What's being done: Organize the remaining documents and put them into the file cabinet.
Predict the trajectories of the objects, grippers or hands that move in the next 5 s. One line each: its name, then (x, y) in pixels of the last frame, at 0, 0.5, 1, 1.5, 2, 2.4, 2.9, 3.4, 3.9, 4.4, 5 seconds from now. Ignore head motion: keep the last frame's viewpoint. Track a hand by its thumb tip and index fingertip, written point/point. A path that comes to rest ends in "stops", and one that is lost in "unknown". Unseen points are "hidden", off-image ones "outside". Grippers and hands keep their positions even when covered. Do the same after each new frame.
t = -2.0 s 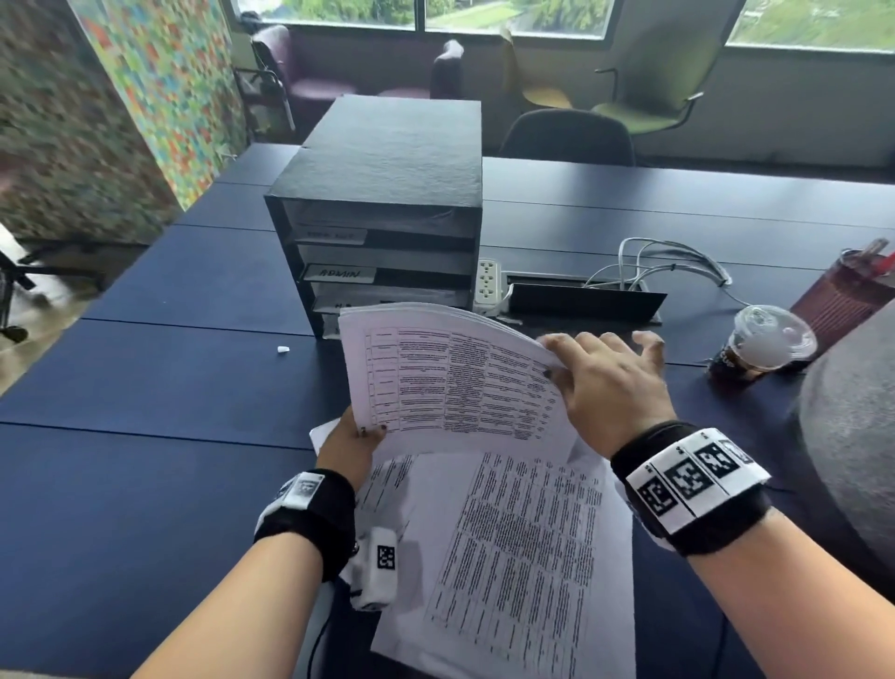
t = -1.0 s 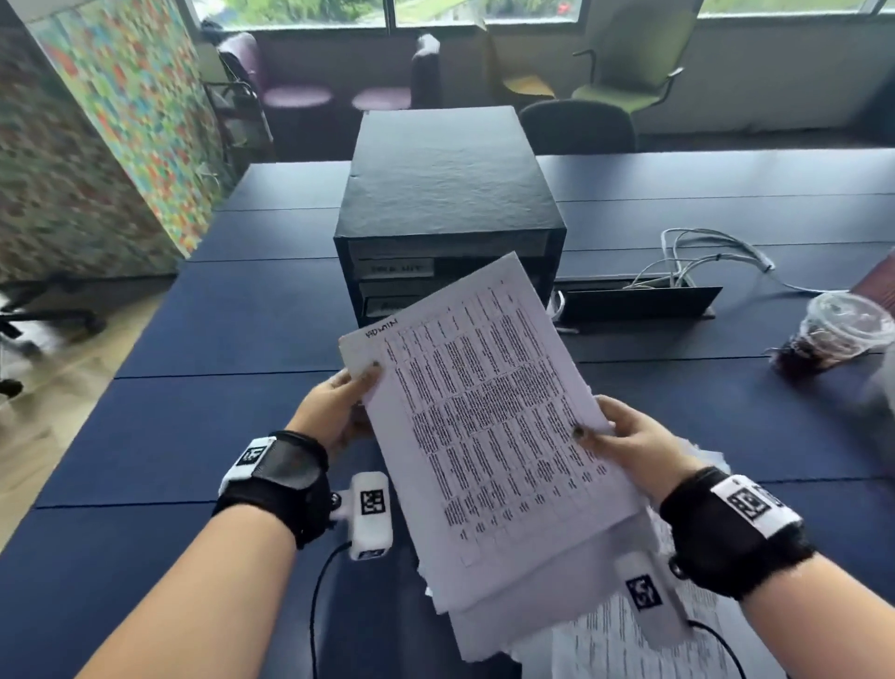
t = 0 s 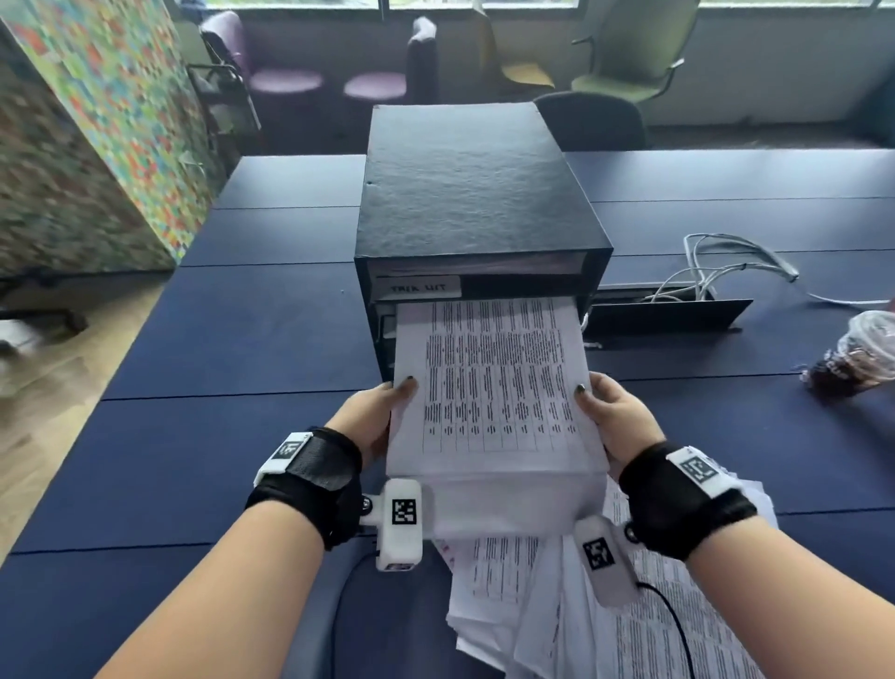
paper stack headed ADMIN: (492, 399) (483, 356) (468, 319) (467, 308) (473, 304) hidden hidden hidden hidden hidden hidden
paper stack headed SECURITY: (643, 616) (643, 616) (643, 616) (643, 616) (643, 616) (643, 616) (714, 637) (733, 657) (663, 646) (680, 646) (728, 678)
left hand: (415, 382)/(418, 387) (415, 332)/(410, 343) (407, 338)/(415, 332) (417, 349)/(411, 318) (429, 331)/(432, 317) (475, 450)/(501, 436) (535, 523)/(539, 472) (519, 547)/(526, 494) (519, 525)/(515, 495) (538, 476)/(530, 467) (537, 538)/(583, 530)
right hand: (572, 388)/(562, 382) (549, 382)/(544, 382) (532, 322)/(536, 309) (503, 348)/(496, 305) (519, 359)/(493, 301) (576, 446)/(548, 400) (632, 575)/(642, 493) (666, 528)/(699, 484) (649, 537)/(682, 496) (658, 554)/(677, 473) (657, 519)/(652, 499)

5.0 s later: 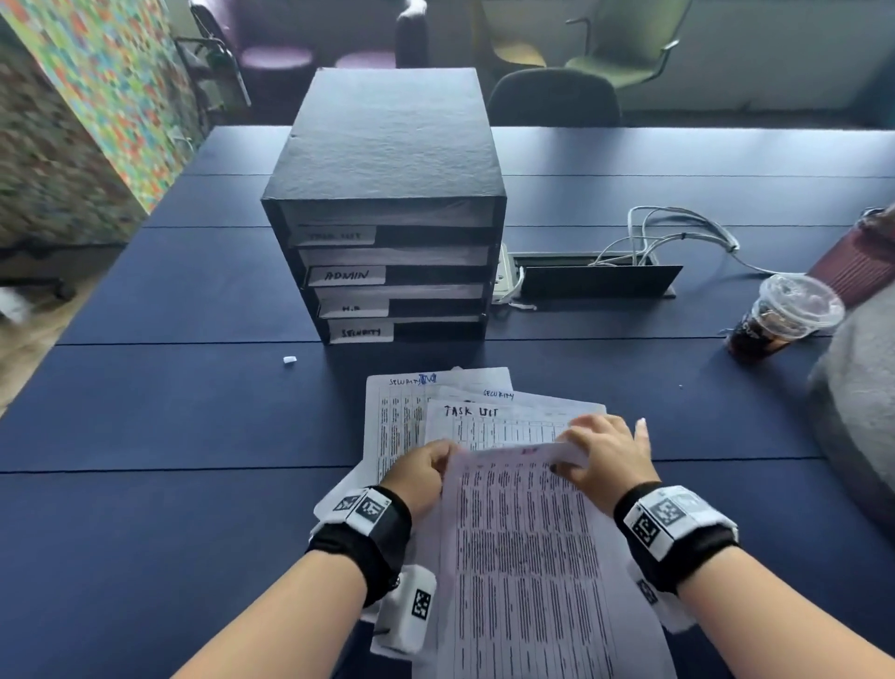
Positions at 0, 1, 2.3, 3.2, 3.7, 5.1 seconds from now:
paper stack headed SECURITY: (529, 553) (528, 544) (517, 542) (528, 530) (527, 514) (507, 537)
left hand: (440, 471)/(479, 463) (410, 442)/(439, 425) (463, 434)/(465, 426) (390, 306)/(404, 287) (458, 423)/(489, 398) (437, 411)/(427, 405)
right hand: (554, 458)/(555, 442) (532, 442)/(526, 430) (521, 439)/(509, 431) (552, 412)/(545, 401) (556, 393)/(550, 359) (519, 452)/(522, 448)

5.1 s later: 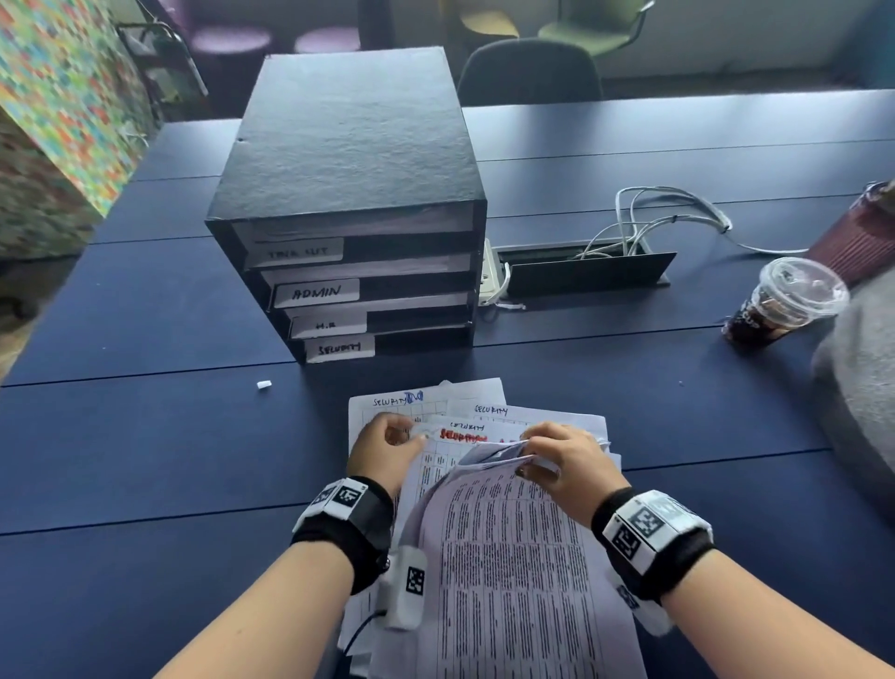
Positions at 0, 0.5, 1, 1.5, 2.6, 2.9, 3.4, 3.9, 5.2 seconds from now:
paper stack headed SECURITY: (510, 560) (510, 560) (516, 559) (518, 555) (508, 563) (501, 571) (502, 579) (485, 608) (482, 574)
left hand: (427, 433)/(415, 427) (454, 462)/(442, 431) (494, 470)/(492, 449) (396, 439)/(355, 396) (434, 470)/(433, 456) (431, 485)/(440, 462) (344, 387)/(359, 376) (161, 266)/(153, 252) (397, 458)/(389, 465)
right hand: (517, 473)/(521, 468) (516, 479)/(518, 474) (518, 478)/(515, 472) (522, 452)/(522, 447) (509, 457)/(507, 445) (508, 464)/(506, 451) (513, 462)/(499, 447) (515, 473)/(509, 470) (483, 458)/(464, 421)

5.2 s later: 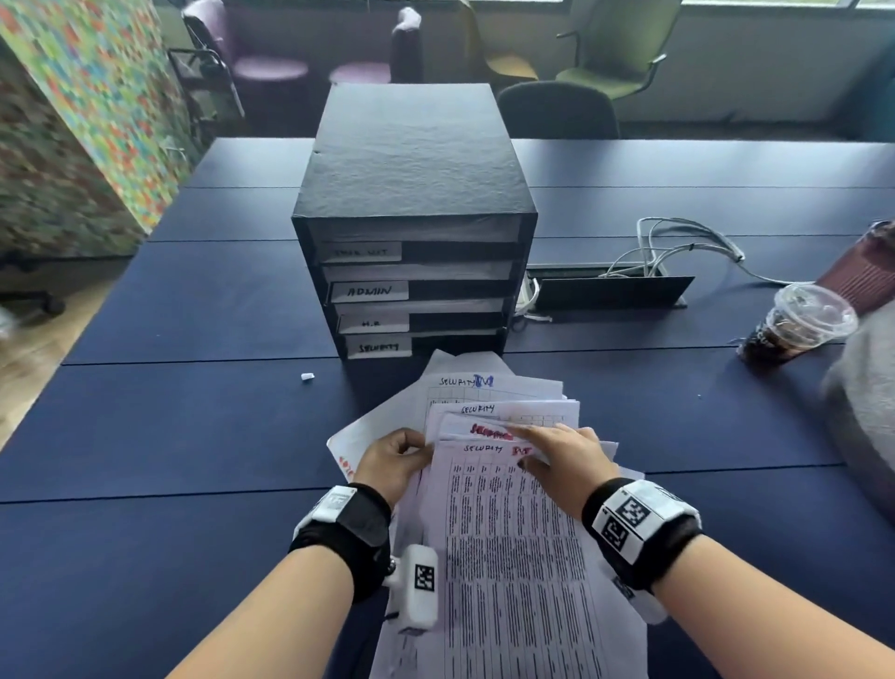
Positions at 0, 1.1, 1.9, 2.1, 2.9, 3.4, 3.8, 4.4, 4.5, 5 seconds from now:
paper stack headed SECURITY: (517, 557) (521, 551) (521, 525) (521, 529) (526, 554) (531, 558) (540, 566) (544, 593) (547, 594) (555, 572)
printed sheet with red TASK LIST heading: (385, 427) (385, 427) (385, 427) (385, 427) (430, 429) (478, 336) (484, 387) (429, 400) (432, 401) (413, 421)
left hand: (436, 448)/(429, 452) (442, 454)/(455, 441) (442, 448)/(462, 416) (429, 444)/(412, 382) (381, 418)/(362, 408) (409, 354)/(409, 354) (397, 422)/(417, 417) (360, 442)/(364, 416) (372, 435)/(367, 410) (325, 435)/(340, 404)
right hand: (520, 448)/(502, 414) (516, 446)/(510, 429) (511, 415)/(504, 394) (511, 422)/(510, 409) (525, 457)/(519, 420) (541, 453)/(534, 438) (567, 478)/(562, 456) (571, 499)/(566, 489) (570, 503)/(565, 493) (575, 469)/(567, 447)

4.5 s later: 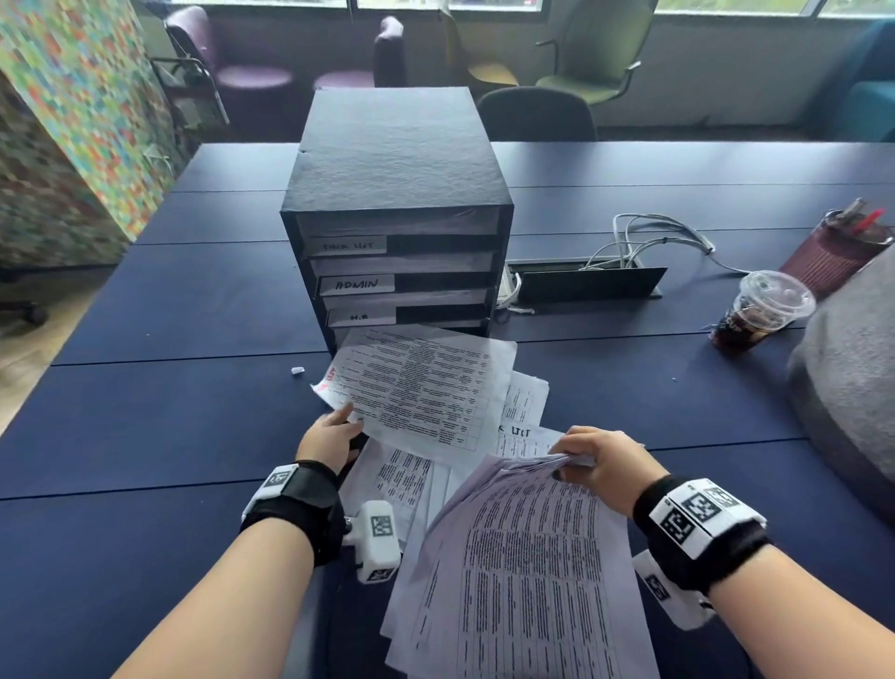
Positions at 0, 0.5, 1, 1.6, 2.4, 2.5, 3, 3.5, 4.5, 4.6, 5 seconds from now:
paper stack headed SECURITY: (531, 563) (538, 542) (531, 539) (529, 534) (524, 539) (522, 541) (521, 528) (511, 495) (445, 360) (463, 362) (470, 410)
printed sheet with red TASK LIST heading: (420, 389) (401, 407) (449, 384) (454, 416) (463, 411) (460, 413) hidden hidden (466, 574) stops
printed sheets with blue heading: (406, 476) (406, 476) (424, 431) (442, 390) (438, 371) (421, 356) (461, 349) hidden hidden hidden hidden
left hand: (362, 423)/(356, 400) (316, 422)/(330, 392) (367, 387)/(385, 355) (386, 422)/(375, 409) (369, 378)/(372, 372) (347, 358)/(353, 348) (366, 348)/(373, 346) (408, 466)/(428, 446) (356, 348)/(347, 324) (365, 361)/(354, 338) (371, 429)/(364, 406)
right hand: (552, 477)/(547, 468) (555, 445)/(548, 425) (540, 443)/(532, 424) (543, 444)/(543, 432) (533, 443)/(527, 440) (532, 443)/(526, 438) (538, 417)/(523, 405) (538, 397)/(526, 391) (548, 433)/(550, 416) (570, 412)/(571, 394) (556, 385)/(562, 348)

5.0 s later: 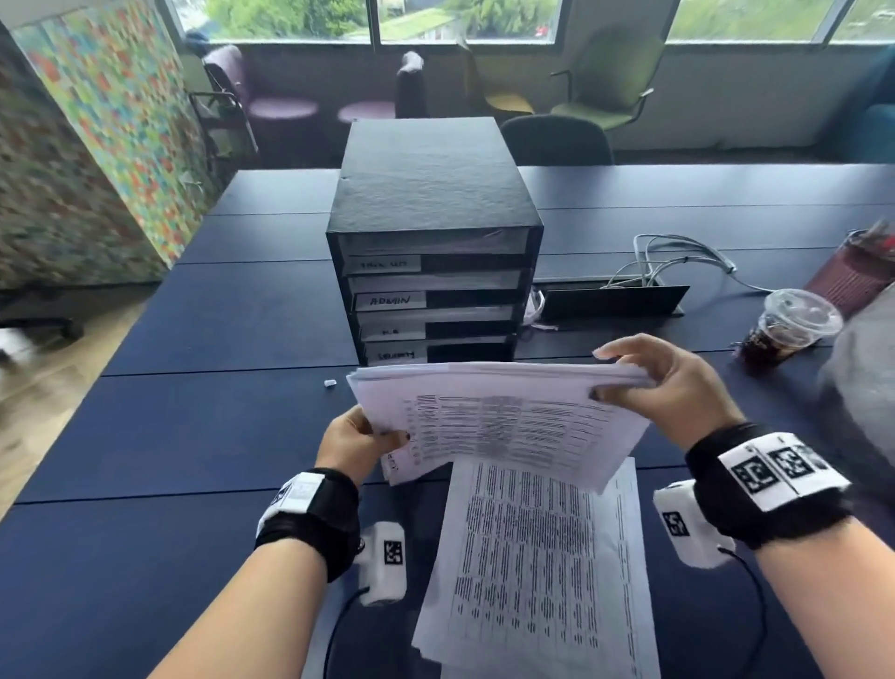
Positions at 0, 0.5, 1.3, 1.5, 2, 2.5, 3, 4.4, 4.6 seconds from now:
paper stack headed SECURITY: (503, 420) (507, 407) (500, 408) (501, 421) (497, 493) (460, 441) (439, 388) (441, 349) hidden
left hand: (405, 439)/(400, 415) (410, 408)/(404, 383) (397, 425)/(404, 400) (385, 414)/(399, 387) (396, 421)/(388, 424) (387, 426)/(393, 425) (386, 414)/(392, 413) (395, 368)/(400, 348) (396, 362)/(404, 360)
right hand: (589, 396)/(596, 360) (598, 413)/(607, 390) (578, 414)/(589, 396) (600, 398)/(618, 358) (559, 452)/(558, 455) (527, 435)/(522, 437) (493, 364)/(490, 375) (470, 381)/(463, 343) (473, 370)/(464, 344)

